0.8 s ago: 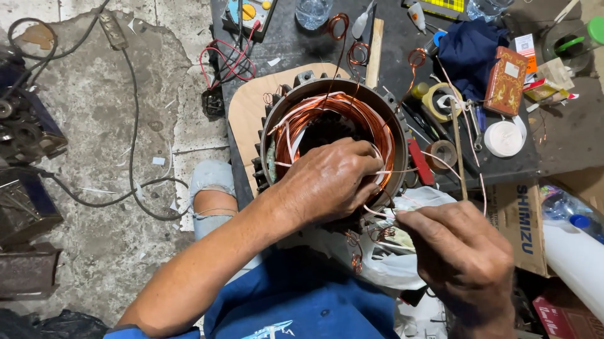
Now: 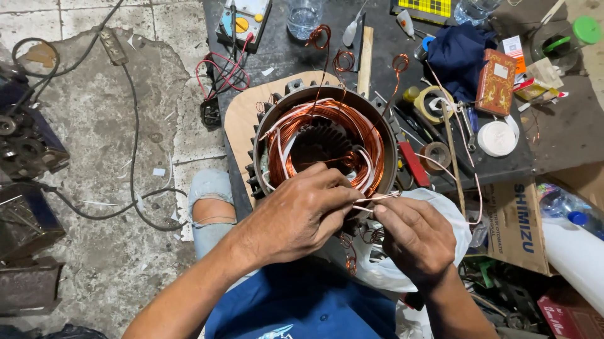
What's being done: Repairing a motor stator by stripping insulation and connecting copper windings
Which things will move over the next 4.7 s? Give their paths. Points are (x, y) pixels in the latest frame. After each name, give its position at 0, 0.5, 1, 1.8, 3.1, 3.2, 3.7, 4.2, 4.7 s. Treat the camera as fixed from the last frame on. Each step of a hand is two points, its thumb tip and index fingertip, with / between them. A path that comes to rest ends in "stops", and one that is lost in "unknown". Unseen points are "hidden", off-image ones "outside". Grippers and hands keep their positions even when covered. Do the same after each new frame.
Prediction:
copper lead wires with white sleeves: (368, 202) (365, 206) (370, 214) (379, 219) (377, 205) stops
left hand: (343, 210)/(359, 200) (342, 215)/(362, 203) (358, 217)/(363, 208) (366, 225)/(373, 211) (358, 213)/(363, 205) (359, 214)/(365, 207) (361, 212)/(369, 206) (367, 210)/(372, 206) (366, 210)/(365, 210)
right hand: (379, 212)/(375, 207) (376, 203)/(373, 203) (373, 213)/(374, 210) (387, 230)/(392, 216) (383, 215)/(390, 198) (379, 217)/(391, 202) (385, 204)/(384, 207) (383, 211)/(385, 211) (382, 217)/(387, 215)

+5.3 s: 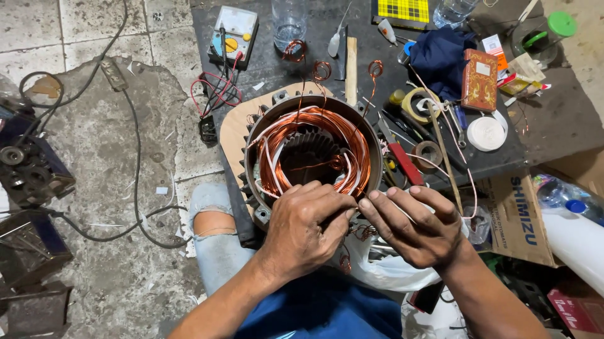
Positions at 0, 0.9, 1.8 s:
copper lead wires with white sleeves: (359, 207) (369, 210) (371, 211)
right hand: (374, 202)/(364, 206) (393, 228)/(394, 201) (387, 211)/(388, 203)

